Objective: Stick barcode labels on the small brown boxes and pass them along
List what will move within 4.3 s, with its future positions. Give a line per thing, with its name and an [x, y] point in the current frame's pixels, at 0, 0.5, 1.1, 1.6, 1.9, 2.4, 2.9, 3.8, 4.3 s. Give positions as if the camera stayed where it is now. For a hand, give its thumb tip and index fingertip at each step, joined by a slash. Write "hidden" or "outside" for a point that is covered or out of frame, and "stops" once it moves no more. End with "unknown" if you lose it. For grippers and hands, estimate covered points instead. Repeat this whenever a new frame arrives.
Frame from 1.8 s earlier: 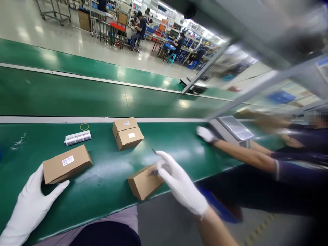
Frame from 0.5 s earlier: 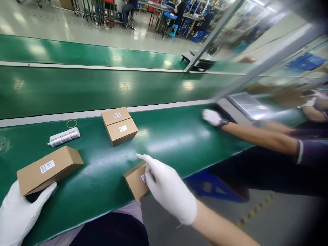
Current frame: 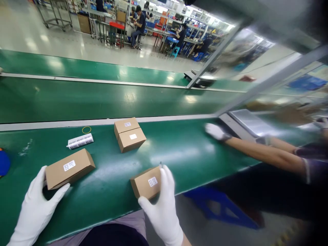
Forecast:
small brown cardboard box: [70, 169] [73, 172] [99, 206] [101, 207] [105, 207] [85, 206] [80, 202] [69, 187] [79, 207]
small brown cardboard box: [148, 184] [134, 155] [137, 152] stops
thin metal tweezers: [161, 165] hidden hidden hidden hidden [102, 157] [101, 166] [97, 173] [95, 177]
left hand: [65, 180]/[49, 165] [69, 167]/[71, 146] [83, 198]/[104, 183] [87, 201]/[108, 188] [93, 200]/[111, 187] [69, 205]/[98, 190] [78, 227]/[97, 182] [67, 197]/[71, 167] [47, 218]/[94, 187]
right hand: [146, 191]/[162, 166] [132, 168]/[147, 149] [102, 201]/[107, 159] [103, 206]/[105, 161] [108, 211]/[106, 163] [94, 211]/[111, 160] [77, 220]/[96, 171] [111, 200]/[126, 164] [71, 241]/[96, 183]

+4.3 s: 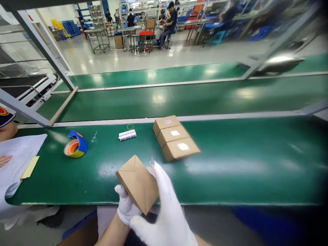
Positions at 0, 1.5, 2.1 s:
small brown cardboard box: [138, 183] [136, 183] [151, 182]
left hand: [117, 185]/[144, 174] [116, 193]/[142, 177] [153, 189]/[151, 166]
right hand: [139, 204]/[156, 165] [141, 197]/[154, 163] [221, 189]/[239, 176]

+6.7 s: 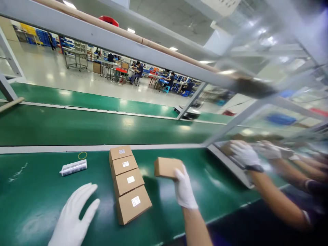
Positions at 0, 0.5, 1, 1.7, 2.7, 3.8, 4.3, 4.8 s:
small brown cardboard box: [134, 204] [134, 204] [134, 204] [146, 198] [140, 204] hidden hidden hidden
small brown cardboard box: [129, 182] [129, 182] [129, 182] [137, 187] [123, 197] hidden hidden hidden
small brown cardboard box: [125, 165] [125, 165] [125, 165] [124, 177] [104, 192] hidden hidden hidden
small brown cardboard box: [121, 152] [121, 152] [121, 152] [113, 166] [88, 185] hidden hidden hidden
small brown cardboard box: [168, 168] [185, 207] [152, 166] [158, 164] stops
left hand: [99, 201]/[98, 186] [188, 224]/[186, 190] [112, 152]/[109, 144] [114, 166]/[110, 165] [74, 192]/[81, 175] outside unknown
right hand: [173, 166]/[169, 159] [202, 200]/[181, 189] [151, 167]/[155, 155] [140, 206]/[142, 176] [139, 224]/[137, 203] outside/[38, 192] unknown

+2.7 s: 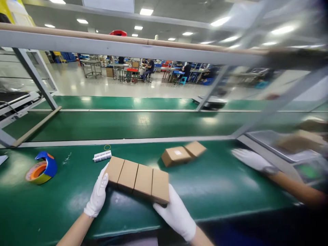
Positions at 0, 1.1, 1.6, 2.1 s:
small brown cardboard box: [160, 187] hidden hidden outside
small brown cardboard box: [144, 181] hidden hidden outside
small brown cardboard box: [128, 176] hidden hidden outside
small brown cardboard box: [115, 170] hidden hidden outside
left hand: [106, 173]/[109, 162] [62, 191]/[62, 177] unknown
right hand: [161, 204]/[158, 187] [59, 203]/[83, 171] unknown

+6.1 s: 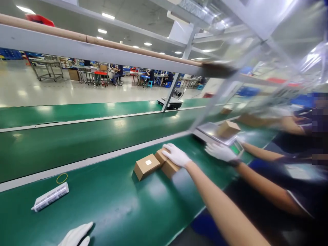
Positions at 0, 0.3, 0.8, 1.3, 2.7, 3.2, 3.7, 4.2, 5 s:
small brown cardboard box: [147, 166] [147, 166] [147, 166] [92, 185] [85, 186] stops
small brown cardboard box: [162, 156] [167, 182] [145, 181] [87, 210] [86, 206] stops
small brown cardboard box: [172, 168] [179, 202] [155, 202] [92, 240] [76, 233] stops
roll of barcode labels: [51, 197] [51, 197] [51, 197] [53, 194] outside outside outside outside outside
right hand: [165, 151]/[164, 148] [170, 178]/[170, 165] [147, 177]/[147, 162] [93, 200]/[99, 180] outside outside outside outside outside

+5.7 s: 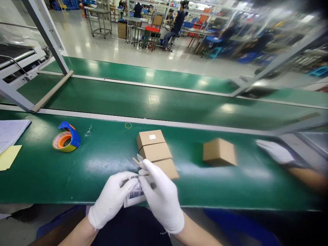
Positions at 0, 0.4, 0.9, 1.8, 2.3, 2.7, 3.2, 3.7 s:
small brown cardboard box: [219, 152] [219, 152] [219, 152] [219, 152] [219, 152] [219, 152] [219, 152] [213, 164]
roll of barcode labels: [135, 192] [140, 185] [122, 169] [123, 166] [122, 165] [122, 164] [120, 162] [122, 158]
thin metal tweezers: [138, 163] [145, 162] [164, 134] [171, 129] [164, 156] [163, 156] [190, 141] hidden
left hand: [140, 180]/[144, 181] [140, 180]/[144, 175] [119, 161]/[124, 159] [119, 157]/[123, 157] [118, 158]/[121, 155] [118, 157]/[121, 155] [116, 155]/[115, 150] [162, 186]/[167, 170]
right hand: [146, 175]/[144, 159] [156, 169]/[152, 157] [168, 147]/[165, 133] [169, 146]/[171, 128] [170, 165]/[165, 159] [171, 166]/[164, 159] [190, 155]/[191, 140] [224, 153]/[224, 145]

